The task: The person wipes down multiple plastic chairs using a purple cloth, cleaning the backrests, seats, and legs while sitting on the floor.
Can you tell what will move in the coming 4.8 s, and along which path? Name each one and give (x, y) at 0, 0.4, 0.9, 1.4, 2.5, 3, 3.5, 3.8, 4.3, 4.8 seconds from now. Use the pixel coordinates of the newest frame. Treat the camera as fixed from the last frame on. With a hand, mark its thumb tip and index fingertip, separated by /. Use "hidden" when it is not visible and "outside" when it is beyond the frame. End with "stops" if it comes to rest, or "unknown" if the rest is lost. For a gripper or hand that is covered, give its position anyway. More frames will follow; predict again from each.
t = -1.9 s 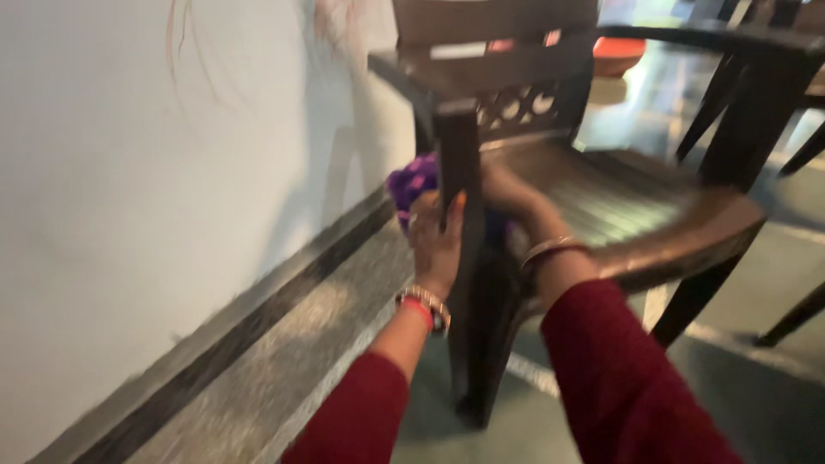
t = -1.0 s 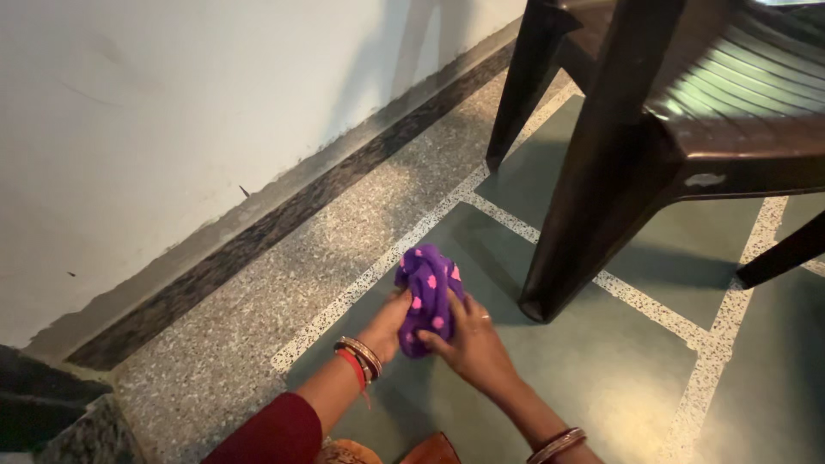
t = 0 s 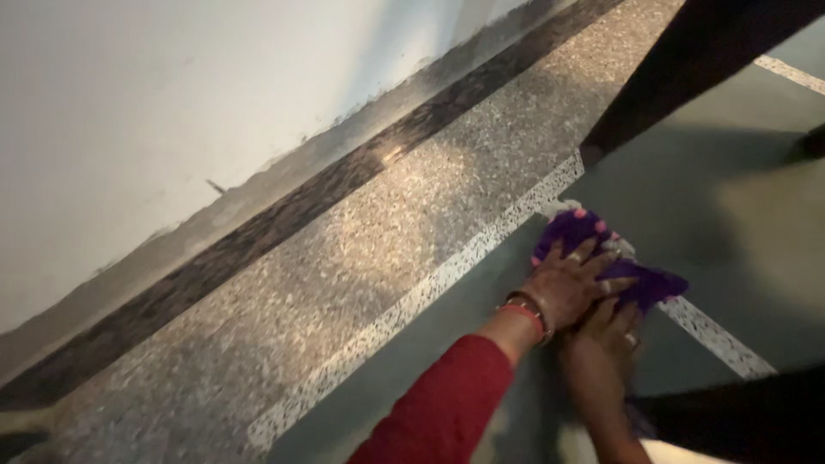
purple cloth with pink dots: (599, 258) (559, 212) (297, 288) outside (167, 353) (240, 321) outside (296, 264) (311, 303) (395, 291)
left hand: (608, 294)/(636, 275) (563, 255)/(586, 219) (318, 319)/(324, 281) outside (203, 368)/(180, 341) (280, 341)/(270, 307) outside/(417, 459) (319, 290)/(330, 275) (324, 316)/(316, 288) (414, 416)/(370, 303)
right hand: (569, 321)/(613, 294) (535, 273)/(570, 241) (313, 353)/(322, 301) outside (276, 458)/(268, 406) (338, 395)/(329, 355) (485, 394)/(485, 370) (405, 375)/(402, 350) (413, 359)/(420, 340) (404, 309)/(436, 252)

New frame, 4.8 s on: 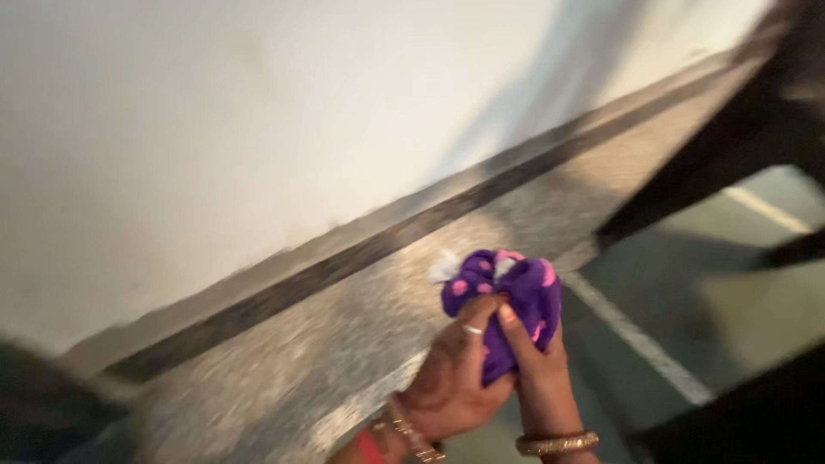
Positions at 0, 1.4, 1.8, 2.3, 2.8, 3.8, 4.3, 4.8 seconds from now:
left hand: (520, 373)/(504, 297) outside unknown

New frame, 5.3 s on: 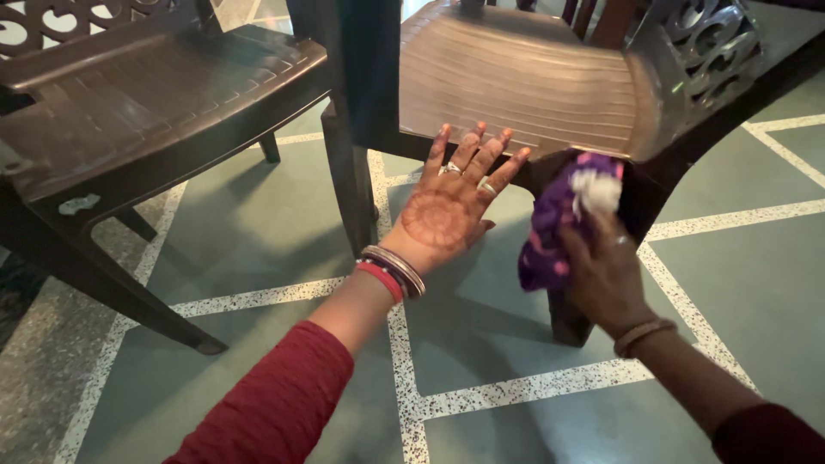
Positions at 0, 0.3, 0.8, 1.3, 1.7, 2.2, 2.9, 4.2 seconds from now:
purple cloth with pink dots: (567, 219) (564, 266) (562, 327) (630, 270) (758, 270) outside outside outside
brown plastic armchair: (522, 90) (522, 90) (522, 90) (524, 85) (670, 89) outside outside outside
left hand: (493, 224)/(524, 149) (515, 235)/(538, 159) (520, 216)/(543, 160) (320, 99)/(326, 91) (508, 114)/(484, 93) outside outside outside
right hand: (558, 255)/(559, 224) (562, 305)/(559, 263) (558, 343)/(553, 315) (634, 235)/(633, 222) (787, 233)/(783, 210) outside outside outside

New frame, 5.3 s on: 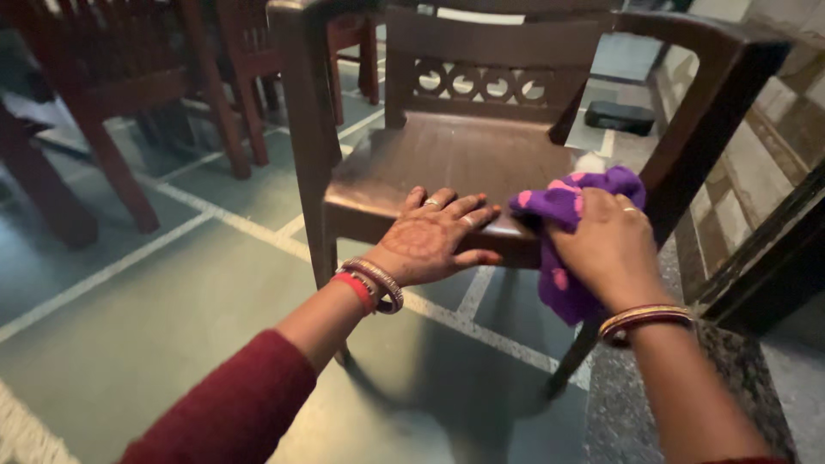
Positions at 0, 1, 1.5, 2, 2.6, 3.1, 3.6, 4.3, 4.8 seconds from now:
purple cloth with pink dots: (580, 232) (439, 161) (582, 166) (451, 162) (452, 130) (503, 180) (444, 156) (419, 179) (526, 196)
left hand: (492, 258)/(487, 208) (388, 123)/(382, 104) (370, 170)/(366, 133) (397, 151)/(382, 121) (401, 148)/(389, 116) (409, 163)/(407, 164) (344, 115)/(381, 106) (319, 129)/(372, 141) (379, 187)/(393, 165)
right hand: (548, 211)/(580, 190) (411, 163)/(417, 145) (537, 174)/(583, 171) (429, 175)/(422, 165) (440, 146)/(449, 133) (506, 206)/(497, 183) (387, 161)/(414, 137) (365, 222)/(372, 150) (505, 246)/(502, 213)

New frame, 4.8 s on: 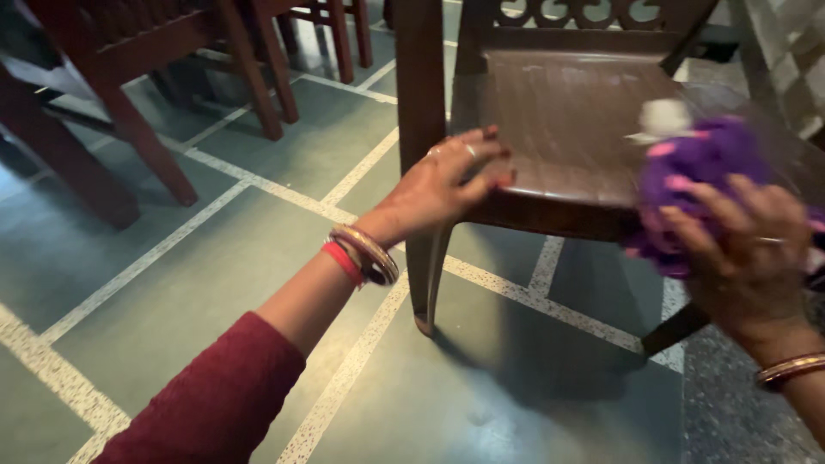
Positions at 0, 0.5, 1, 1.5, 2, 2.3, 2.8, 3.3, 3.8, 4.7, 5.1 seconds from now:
purple cloth with pink dots: (703, 187) (573, 189) (789, 175) (563, 180) (522, 180) (642, 174) (673, 196) (605, 359) (691, 209) (616, 279) (594, 292)
brown plastic armchair: (586, 129) (586, 129) (586, 129) (586, 129) (606, 128) (647, 110) (682, 112) (687, 113) (685, 117) (694, 123) (692, 123)
left hand: (503, 180)/(508, 145) (521, 196)/(501, 152) (520, 230)/(530, 163) (535, 165)/(521, 110) (430, 139)/(419, 128) (518, 179)/(505, 154) (580, 195)/(571, 184) (594, 198)/(581, 183) (592, 198)/(577, 182) stops
right hand: (655, 246)/(670, 210) (510, 222)/(501, 193) (745, 209)/(774, 180) (514, 214)/(508, 187) (489, 232)/(467, 218) (609, 229)/(599, 217) (628, 235)/(617, 200) (567, 364)/(571, 343) (630, 246)/(633, 219) (594, 313)/(590, 269) (566, 321)/(572, 280)

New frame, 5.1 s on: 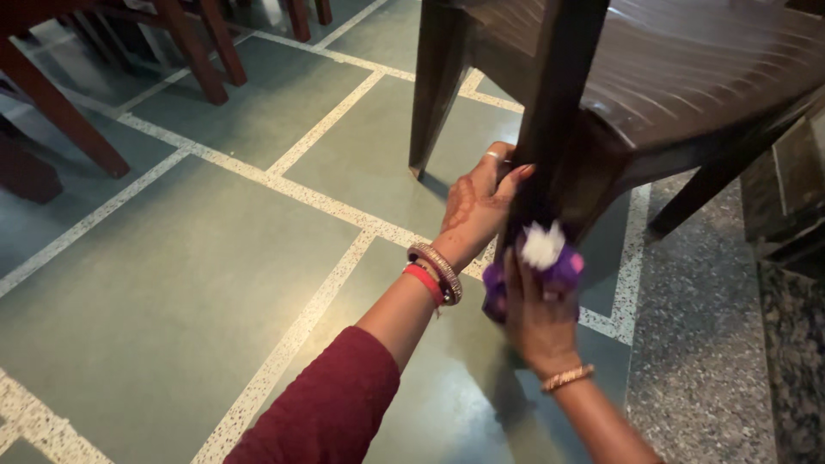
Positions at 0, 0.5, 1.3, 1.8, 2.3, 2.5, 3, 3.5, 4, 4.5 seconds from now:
purple cloth with pink dots: (535, 268) (599, 218) (547, 269) (621, 149) (637, 125) (585, 157) (550, 106) (587, 105) (601, 106) (513, 111)
brown plastic armchair: (644, 77) (639, 73) (579, 66) (585, 49) (603, 37) (607, 37) (616, 50) (572, 67) stops
left hand: (528, 167)/(514, 153) (530, 168)/(516, 149) (531, 172)/(522, 146) (533, 171)/(522, 147) (533, 178)/(523, 146) (507, 188)/(515, 139) (468, 178)/(464, 147) (366, 129)/(346, 95) (467, 203)/(443, 102) (472, 194)/(458, 117)
right hand: (506, 299)/(512, 256) (565, 266)/(555, 204) (530, 302)/(508, 275) (633, 88)/(627, 75) (653, 68)/(665, 51) (613, 111)/(642, 61) (563, 19)/outside (595, 71)/(660, 26) (620, 104)/(640, 57) (497, 101)/(532, 56)

